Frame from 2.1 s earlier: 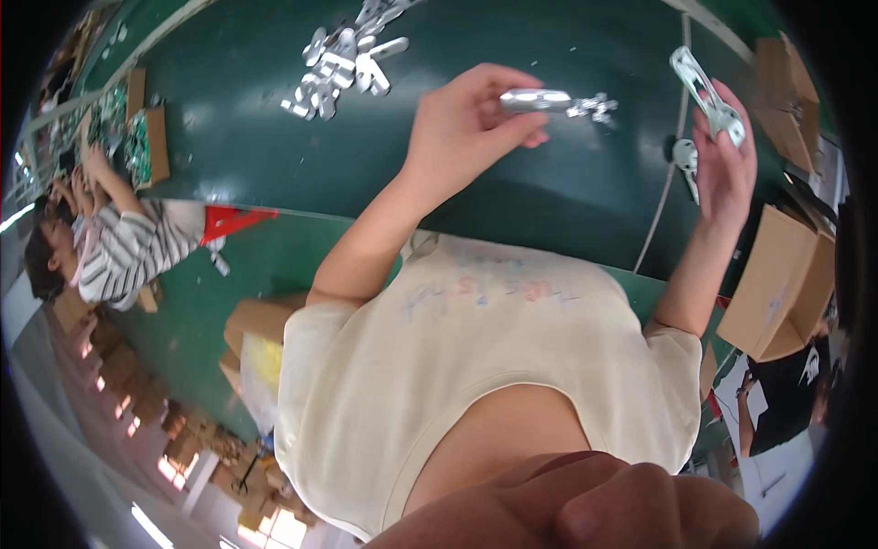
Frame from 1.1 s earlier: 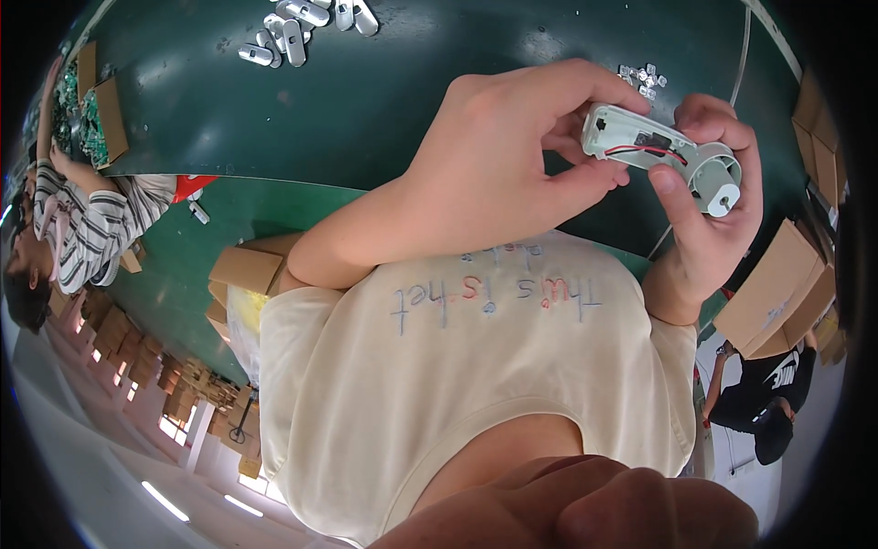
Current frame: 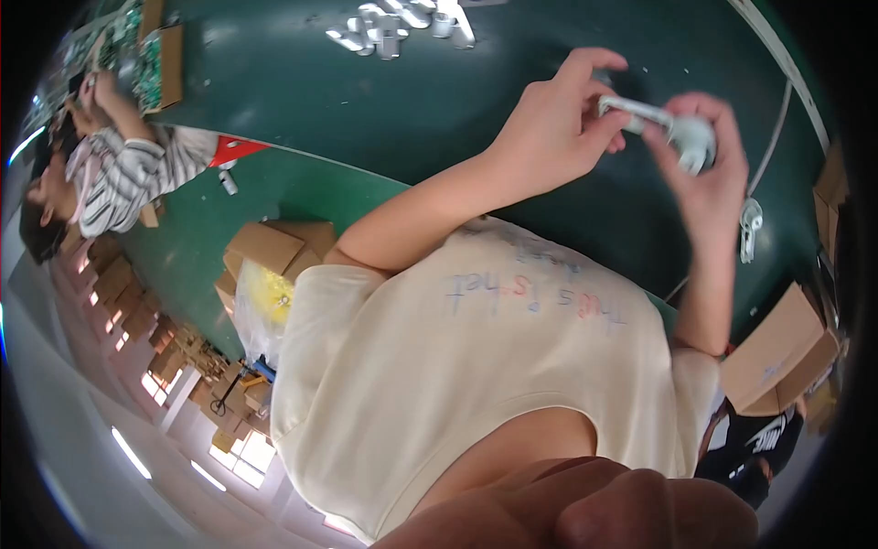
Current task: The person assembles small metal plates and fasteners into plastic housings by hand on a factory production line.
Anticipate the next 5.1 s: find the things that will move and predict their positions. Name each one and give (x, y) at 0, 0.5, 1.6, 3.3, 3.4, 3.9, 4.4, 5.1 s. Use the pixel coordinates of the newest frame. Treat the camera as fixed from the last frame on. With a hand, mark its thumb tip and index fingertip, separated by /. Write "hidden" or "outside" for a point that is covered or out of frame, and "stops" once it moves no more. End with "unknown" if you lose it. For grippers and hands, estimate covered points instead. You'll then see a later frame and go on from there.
silver oval plate: hidden (535, 51) (630, 103) (668, 161) (665, 161) (659, 156) (654, 164) (675, 193)
pale green plastic housing: (749, 228) (749, 228) hidden (759, 251) (755, 241) (713, 213) (697, 196) (691, 200)
small square silver button: hidden hidden (685, 141) (673, 166) (670, 165) (665, 158) hidden hidden
left hand: (619, 127)/(615, 74) (519, 46)/(522, 36) (614, 98)/(618, 73) (657, 180)/(676, 144) (657, 180)/(677, 142) (649, 174)/(670, 138) (647, 184)/(671, 146) (660, 214)/(685, 165)

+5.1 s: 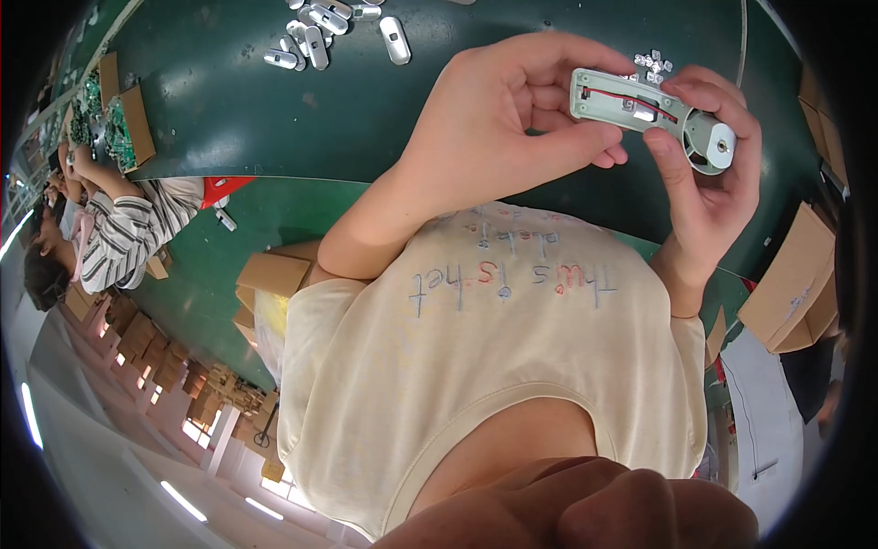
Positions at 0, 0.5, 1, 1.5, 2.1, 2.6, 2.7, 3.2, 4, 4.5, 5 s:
pale green plastic housing: (652, 114) (634, 114) hidden hidden hidden hidden hidden hidden hidden hidden hidden
silver oval plate: hidden hidden (487, 81) (484, 66) (555, 46) (582, 43) (581, 42) (588, 44) (565, 16) (553, 2) outside
small square silver button: hidden hidden hidden (613, 63) (621, 59) (629, 54) (631, 60) (603, 52) hidden hidden hidden
left hand: (610, 130)/(623, 71) (581, 94)/(588, 44) (484, 85)/(475, 58) (482, 84)/(471, 56) (546, 43)/(554, 14) (575, 42)/(574, 11) (578, 48)/(578, 14) (580, 41)/(580, 27) (588, 69)/(597, 43) (558, 20)/outside (555, 14)/outside

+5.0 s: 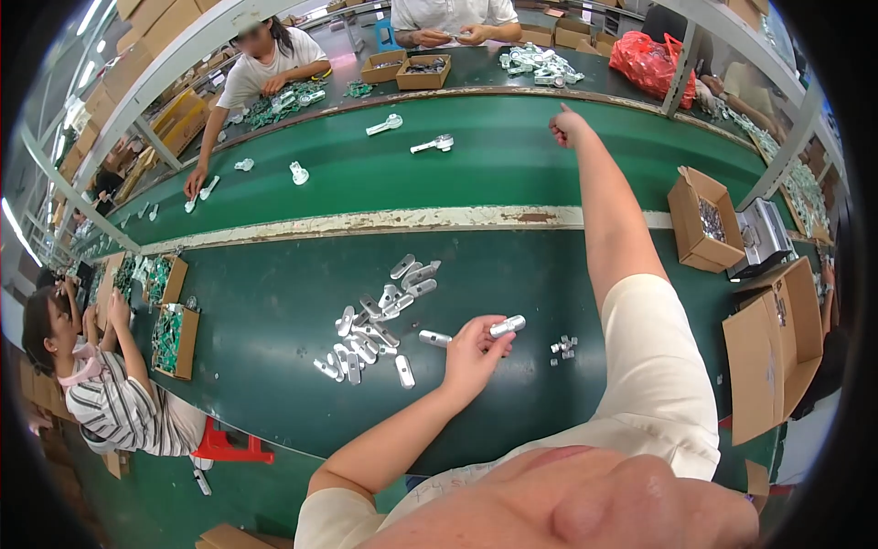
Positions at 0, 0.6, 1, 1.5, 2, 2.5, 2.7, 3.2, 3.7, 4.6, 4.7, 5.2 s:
silver oval plate: (506, 327) (507, 331) (514, 333) (513, 329) (507, 331) (503, 326) (500, 326) (507, 324) (507, 328) (451, 361) (432, 366) (472, 296)
left hand: (509, 337)/(503, 319) (511, 341)/(506, 326) (514, 341)/(508, 327) (517, 338)/(511, 324) (509, 340)/(504, 325) (505, 337)/(498, 319) (504, 336)/(497, 319) (509, 334)/(502, 318) (512, 338)/(506, 324) (458, 370)/(448, 356) (439, 375)/(427, 363) (471, 308)/(461, 292)
right hand: (548, 126)/(561, 104) (551, 141)/(552, 138) (546, 140)/(544, 130) (578, 139)/(576, 141) (584, 193)/(584, 178) (589, 194)/(588, 177) (587, 196)/(587, 177) (590, 193)/(596, 170) (599, 156)/(619, 144) (512, 118)/(541, 111) (477, 123)/(508, 111) (539, 218)/(524, 201)

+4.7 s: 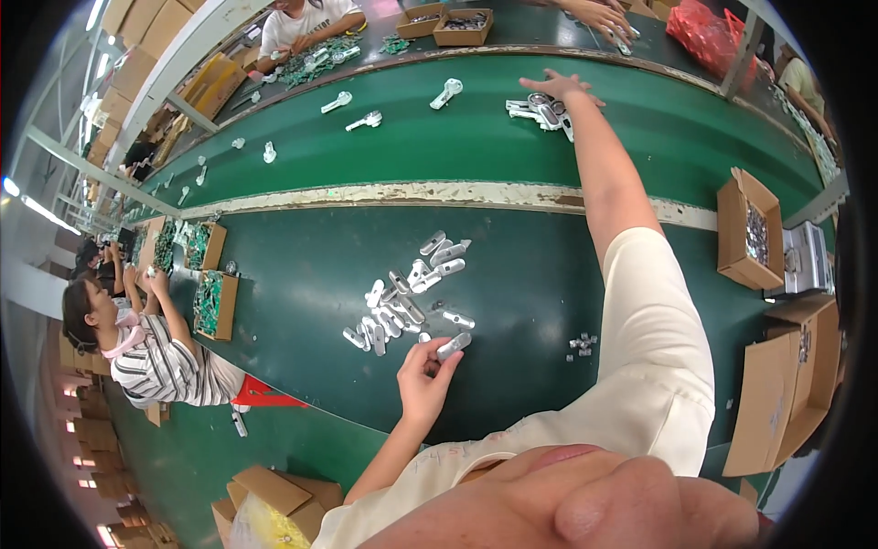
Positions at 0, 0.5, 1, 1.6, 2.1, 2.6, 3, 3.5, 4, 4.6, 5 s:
silver oval plate: (454, 344) (500, 284) (489, 308) (484, 335) (553, 379) (559, 385) hidden hidden hidden hidden hidden
pale green plastic housing: hidden (491, 136) (491, 136) (522, 220) (550, 396) (527, 390) (526, 388) hidden hidden hidden hidden
silver oval plate: (458, 318) (458, 318) (458, 318) (458, 318) (458, 318) hidden hidden hidden (481, 325) (542, 360) (535, 370)
pale green plastic housing: hidden (595, 216) (607, 343) stops
pale green plastic housing: hidden (631, 215) (692, 358) stops
pale green plastic housing: hidden (579, 162) (624, 254) (625, 283) stops
left hand: (460, 355)/(450, 341) (497, 297)/(489, 278) (491, 319)/(484, 301) (481, 349)/(477, 325) (549, 395)/(558, 367) (547, 400)/(551, 373) (536, 380)/(542, 363) (482, 325)/(474, 299) (476, 317)/(483, 309) (537, 348)/(542, 345) (539, 356)/(542, 359)
right hand: (526, 81)/(562, 69) (585, 197)/(572, 174) (628, 289)/(627, 251) (541, 180)/(526, 193) (580, 400)/(597, 370) (569, 398)/(580, 371) (565, 398)/(570, 372) unknown

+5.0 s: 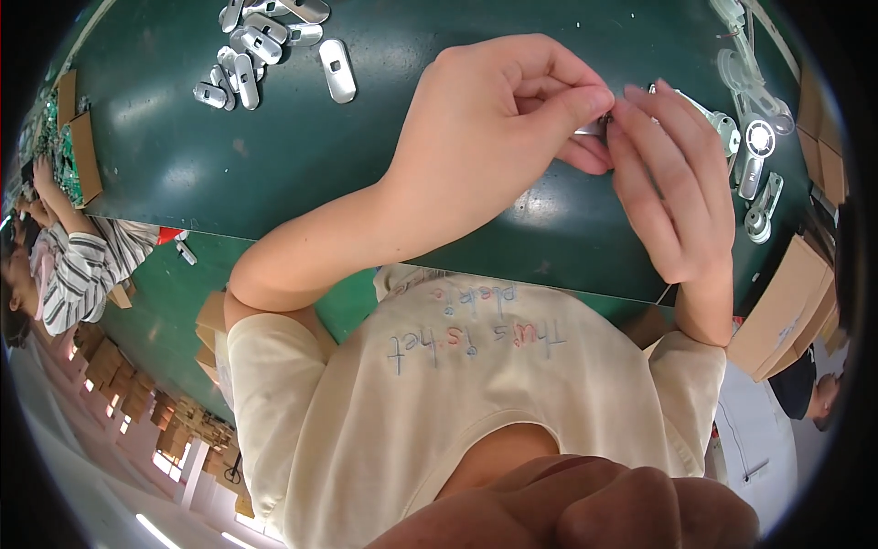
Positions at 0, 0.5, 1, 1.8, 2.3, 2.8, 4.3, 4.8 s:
silver oval plate: (593, 126) (608, 141) (606, 136) (612, 119) (639, 145) (628, 153) hidden hidden
pale green plastic housing: (711, 121) (711, 121) (711, 121) (760, 152) (656, 153) (645, 161) hidden hidden
silver oval plate: (338, 70) (338, 70) (338, 70) (338, 70) (338, 70) (338, 70) (588, 79) (605, 131)
small square silver button: (606, 118) (624, 136) (625, 131) (626, 122) hidden hidden hidden hidden
small square silver button: hidden hidden hidden hidden hidden hidden (640, 112) (636, 138)
left hand: (601, 96)/(600, 104) (611, 173)/(622, 121) (610, 166)/(620, 114) (602, 148)/(618, 94) (609, 173)/(619, 112) (611, 156)/(621, 124) (583, 82)/(592, 61) (595, 143)/(608, 116)
right hand: (629, 155)/(630, 131) (644, 174)/(652, 138) (641, 165)/(641, 136) (741, 178)/(751, 130) (662, 180)/(679, 131) (652, 187)/(673, 141) (652, 121)/(658, 107) (642, 152)/(639, 119)

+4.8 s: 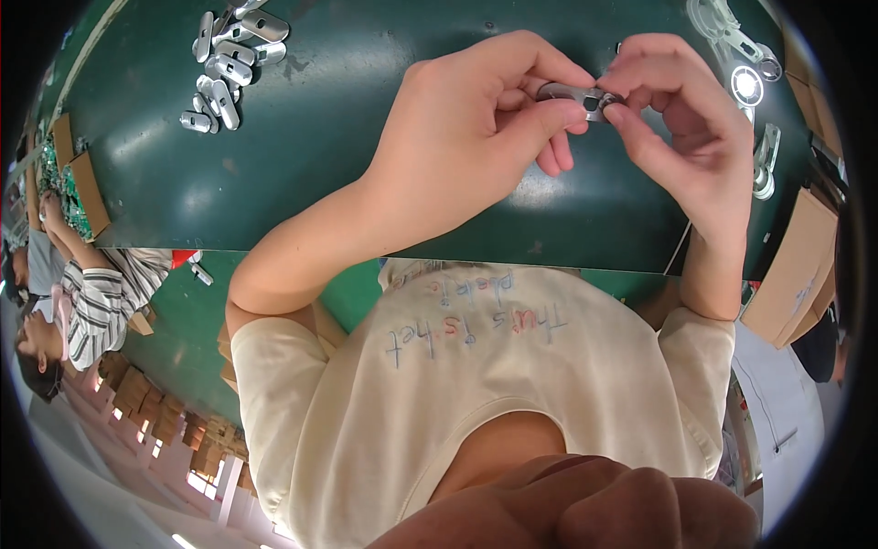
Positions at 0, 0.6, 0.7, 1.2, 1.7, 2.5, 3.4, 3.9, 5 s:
silver oval plate: (579, 100) (618, 132) (629, 138) (591, 101) (606, 107) (627, 109) (600, 101) (588, 96) (588, 86)
pale green plastic housing: (746, 93) (746, 93) (746, 93) (760, 89) (670, 124) (725, 92) hidden hidden hidden
pale green plastic housing: (711, 30) (711, 30) (711, 30) (711, 30) (711, 30) (711, 30) (711, 30) (717, 36) (681, 70)
small square silver button: (609, 102) (627, 134) (635, 141) (581, 103) (600, 106) (632, 112) (597, 105) (584, 101) (597, 85)
left hand: (568, 113)/(578, 84) (600, 156)/(617, 109) (617, 170)/(633, 117) (568, 128)/(575, 80) (596, 140)/(611, 84) (617, 144)/(618, 94) (581, 126)/(593, 84) (571, 121)/(578, 79) (578, 114)/(583, 70)
right hand: (619, 115)/(608, 81) (656, 151)/(649, 129) (663, 158)/(660, 137) (744, 91)/(764, 53) (657, 156)/(707, 91) (728, 127)/(747, 72) unknown

